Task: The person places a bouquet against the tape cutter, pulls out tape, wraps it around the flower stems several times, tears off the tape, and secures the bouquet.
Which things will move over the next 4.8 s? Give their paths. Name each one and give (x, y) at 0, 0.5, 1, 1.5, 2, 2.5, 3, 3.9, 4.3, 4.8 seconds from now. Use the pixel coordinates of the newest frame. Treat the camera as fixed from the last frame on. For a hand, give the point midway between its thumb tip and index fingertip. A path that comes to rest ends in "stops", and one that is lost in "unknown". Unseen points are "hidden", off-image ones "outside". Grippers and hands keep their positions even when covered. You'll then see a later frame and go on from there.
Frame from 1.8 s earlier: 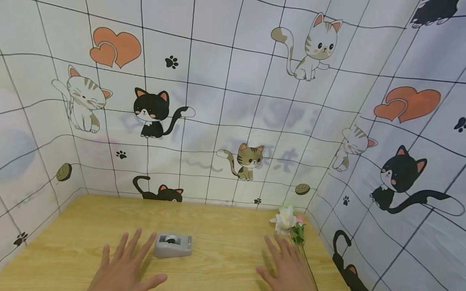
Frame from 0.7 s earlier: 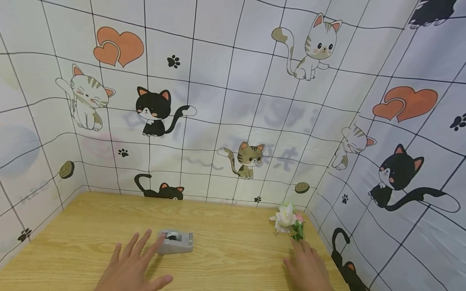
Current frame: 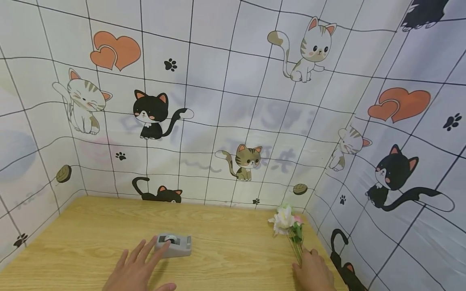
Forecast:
bouquet of white and pink flowers: (295, 233) (294, 233) (292, 232) (291, 234) (283, 232) (274, 228) (264, 228) (248, 226) (238, 224) (226, 224)
left hand: (176, 264) (178, 265) (180, 268) (183, 270) (187, 271) (190, 271) (194, 273) (206, 275) (211, 274) (215, 274)
right hand: (303, 261) (302, 270) (301, 269) (297, 270) (290, 268) (279, 265) (269, 264) (253, 263) (242, 260) (230, 259)

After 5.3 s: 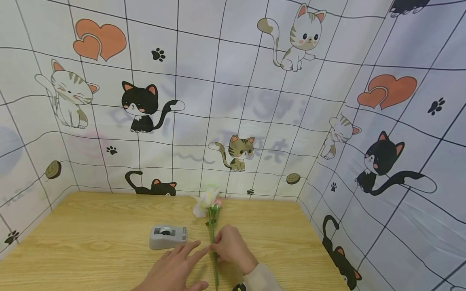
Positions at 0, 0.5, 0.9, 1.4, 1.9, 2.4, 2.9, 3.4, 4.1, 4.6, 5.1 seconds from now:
left hand: (212, 265) (210, 265) (206, 263) (197, 255) (183, 240) (177, 234) (174, 234) (173, 240) stops
right hand: (214, 250) (212, 253) (211, 253) (212, 247) (211, 241) (203, 240) (197, 240) (182, 237) stops

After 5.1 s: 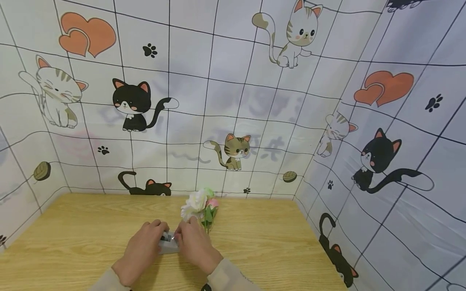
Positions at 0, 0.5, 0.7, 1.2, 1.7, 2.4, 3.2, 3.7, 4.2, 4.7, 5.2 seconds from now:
right hand: (178, 237) (178, 238) (178, 238) (176, 236) (178, 237) (192, 237) (213, 236) (215, 239) (214, 238) (214, 239) (211, 245)

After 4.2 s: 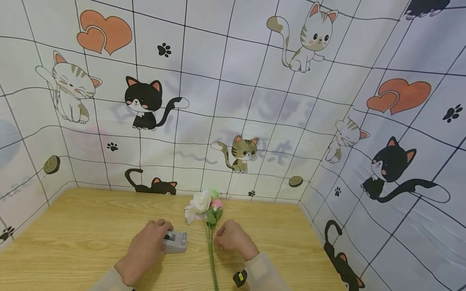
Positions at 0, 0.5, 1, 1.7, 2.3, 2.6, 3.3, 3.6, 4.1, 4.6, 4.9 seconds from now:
left hand: (170, 240) (170, 241) (170, 241) (170, 241) (171, 242) (171, 242) (176, 240) (193, 251) (208, 265) (207, 269) (207, 271)
right hand: (218, 240) (218, 241) (216, 246) (216, 249) (211, 242) (211, 237) (206, 234) (206, 233) (205, 236) (204, 235) (206, 230)

